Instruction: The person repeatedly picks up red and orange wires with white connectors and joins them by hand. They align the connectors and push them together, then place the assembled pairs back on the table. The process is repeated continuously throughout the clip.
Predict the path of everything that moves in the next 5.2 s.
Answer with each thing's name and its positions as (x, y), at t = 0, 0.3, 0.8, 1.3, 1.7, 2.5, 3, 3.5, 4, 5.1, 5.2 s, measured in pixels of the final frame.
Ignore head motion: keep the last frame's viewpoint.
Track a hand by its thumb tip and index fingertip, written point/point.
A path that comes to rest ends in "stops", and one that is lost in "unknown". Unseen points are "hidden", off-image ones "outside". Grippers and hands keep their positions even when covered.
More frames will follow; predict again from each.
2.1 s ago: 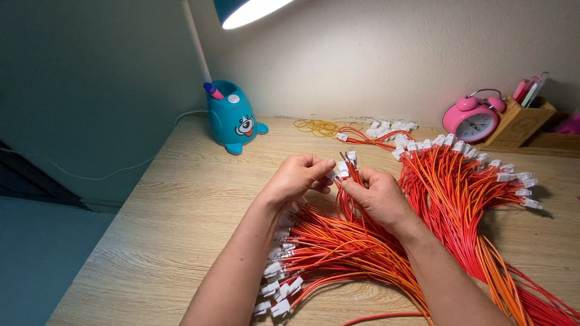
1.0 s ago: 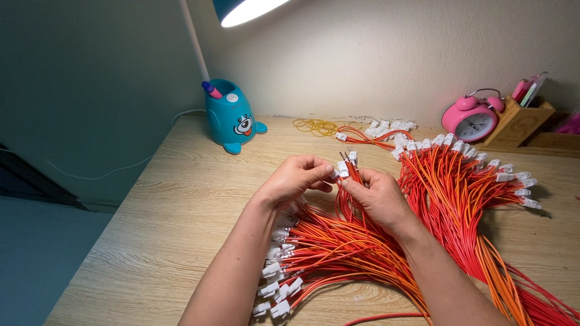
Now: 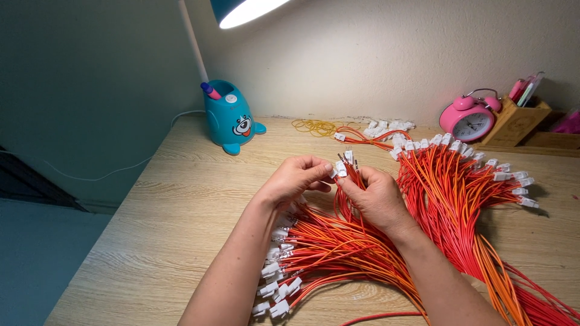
red wire with white connector: hidden hidden hidden hidden hidden (316, 210) (320, 209) (337, 201) (332, 201) (336, 198) (336, 198)
left hand: (332, 167)/(331, 170) (330, 169)/(329, 169) (334, 173)/(333, 173) (343, 156)/(342, 150) (337, 161)/(338, 159) (313, 197)/(307, 194) (314, 193)/(314, 186) (320, 188)/(327, 176) (322, 179)/(326, 177) (324, 171)/(325, 172) (324, 171)/(324, 172)
right hand: (342, 182)/(344, 186) (340, 181)/(341, 185) (337, 178)/(336, 180) (333, 180)/(336, 177) (338, 179)/(340, 177) (340, 179)/(342, 181) (338, 180)/(339, 183) (337, 179)/(341, 185) (340, 186)/(344, 191) stops

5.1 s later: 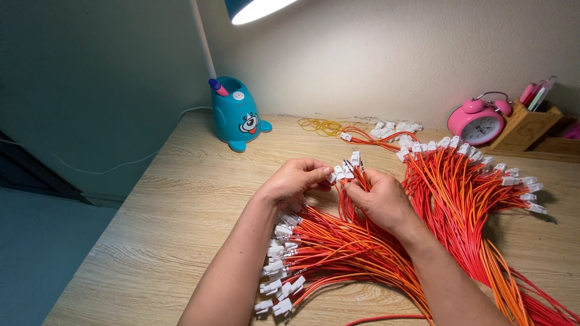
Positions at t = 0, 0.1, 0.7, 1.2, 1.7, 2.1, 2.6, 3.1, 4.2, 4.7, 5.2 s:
red wire with white connector: hidden hidden hidden hidden hidden hidden hidden hidden (321, 217) (322, 217) (332, 206)
left hand: (331, 171)/(331, 172) (331, 170)/(330, 171) (331, 169)/(332, 170) (331, 170)/(332, 170) (329, 170)/(329, 169) (329, 170)/(329, 169) (332, 175)/(328, 173) (346, 166)/(347, 158) (312, 201)/(310, 198) (312, 202)/(307, 198) (318, 183)/(323, 173)
right hand: (348, 189)/(352, 194) (348, 189)/(351, 193) (349, 187)/(353, 191) (345, 187)/(349, 190) (342, 186)/(346, 189) (343, 185)/(346, 188) (348, 178)/(346, 176) (343, 183)/(346, 179) (334, 191)/(331, 196) (335, 191)/(332, 195) (339, 185)/(338, 191)

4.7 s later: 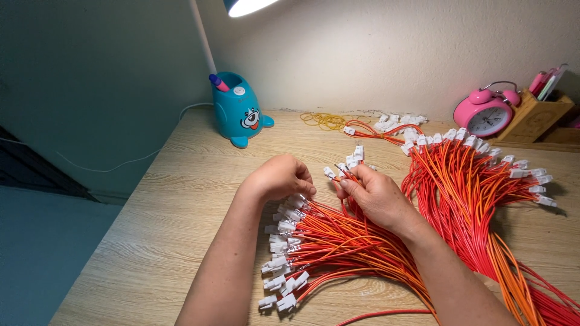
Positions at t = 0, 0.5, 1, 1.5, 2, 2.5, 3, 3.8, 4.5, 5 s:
red wire with white connector: (326, 209) (336, 198) (339, 196) (342, 197) (342, 197) (342, 197) (342, 196) (342, 197) hidden hidden
left hand: (316, 195)/(311, 191) (321, 175)/(327, 165) (324, 171)/(328, 165) (329, 171)/(332, 166) (332, 172)/(334, 167) (333, 169)/(334, 164) (334, 170)/(335, 165) (338, 179)/(340, 169) (340, 153)/(339, 156) (338, 165)/(338, 165)
right hand: (339, 183)/(336, 187) (343, 177)/(343, 183) (349, 183)/(349, 190) (353, 181)/(353, 188) (350, 180)/(350, 187) (348, 181)/(348, 185) (348, 181)/(348, 185) (348, 182)/(348, 185) (350, 177)/(348, 172) (352, 173)/(352, 175)

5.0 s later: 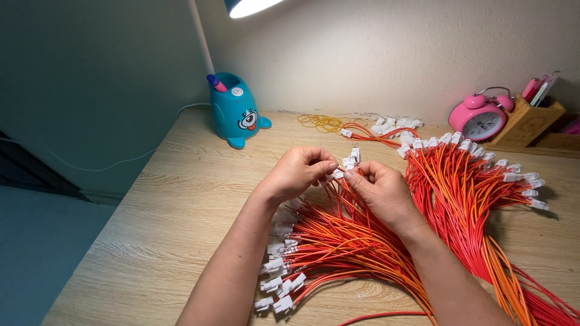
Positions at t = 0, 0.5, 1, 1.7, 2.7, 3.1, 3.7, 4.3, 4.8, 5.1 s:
small bunch of red and orange wires with white connectors: (352, 187) (351, 187) (358, 187) (371, 184) (369, 182) (368, 182) (363, 184) stops
large bundle of red and orange wires with white connectors: (346, 245) (346, 245) (348, 246) (350, 265) (345, 256) stops
red wire with white connector: hidden hidden hidden (335, 198) (334, 197) (336, 194) (347, 187) stops
left hand: (336, 166)/(336, 166) (310, 186)/(305, 187) (317, 209)/(310, 209) (302, 252)/(296, 253) (314, 184)/(316, 175) (317, 180)/(318, 176) (328, 164)/(333, 153) (332, 165)/(335, 156) stops
right hand: (350, 174)/(350, 176) (333, 189)/(333, 195) (338, 186)/(342, 192) (350, 178)/(362, 189) (351, 182)/(355, 185) (352, 183)/(355, 188) (357, 173)/(355, 178) (359, 176)/(360, 179) (355, 174)/(359, 178) (354, 177)/(356, 181)

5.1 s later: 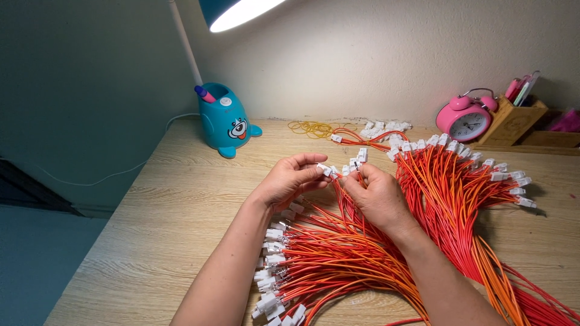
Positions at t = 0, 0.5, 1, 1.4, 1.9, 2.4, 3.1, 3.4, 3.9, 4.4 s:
red wire with white connector: hidden hidden hidden hidden hidden hidden (316, 213) (316, 211) (326, 204) (330, 200)
left hand: (324, 171)/(326, 159) (328, 173)/(330, 164) (329, 174)/(332, 164) (329, 172)/(332, 163) (332, 175)/(333, 168) (325, 180)/(324, 166) (302, 199)/(303, 195) (295, 205)/(300, 199) (305, 187)/(310, 183) (317, 176)/(315, 174)
right hand: (345, 182)/(347, 186) (346, 181)/(347, 185) (347, 182)/(346, 182) (347, 182)/(347, 182) (346, 181)/(345, 182) (341, 192)/(340, 187) (317, 218)/(323, 218) (324, 209)/(329, 216) (332, 198)/(335, 209) (334, 195)/(336, 206)

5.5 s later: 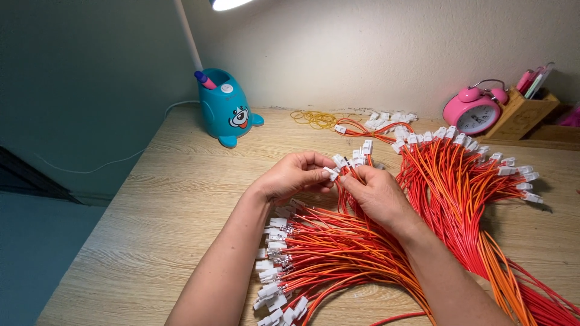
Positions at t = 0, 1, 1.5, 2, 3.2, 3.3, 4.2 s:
red wire with white connector: hidden (320, 212) (321, 215) (326, 203) (337, 198) (337, 198) hidden
left hand: (328, 175)/(333, 166) (311, 188)/(312, 179) (297, 211)/(302, 198) (308, 195)/(307, 188) (321, 175)/(325, 168) stops
right hand: (344, 182)/(344, 189) (327, 212)/(332, 213) (332, 199)/(334, 205) (332, 193)/(335, 200) (340, 184)/(342, 189) (343, 184)/(343, 187) (317, 210)/(318, 204)

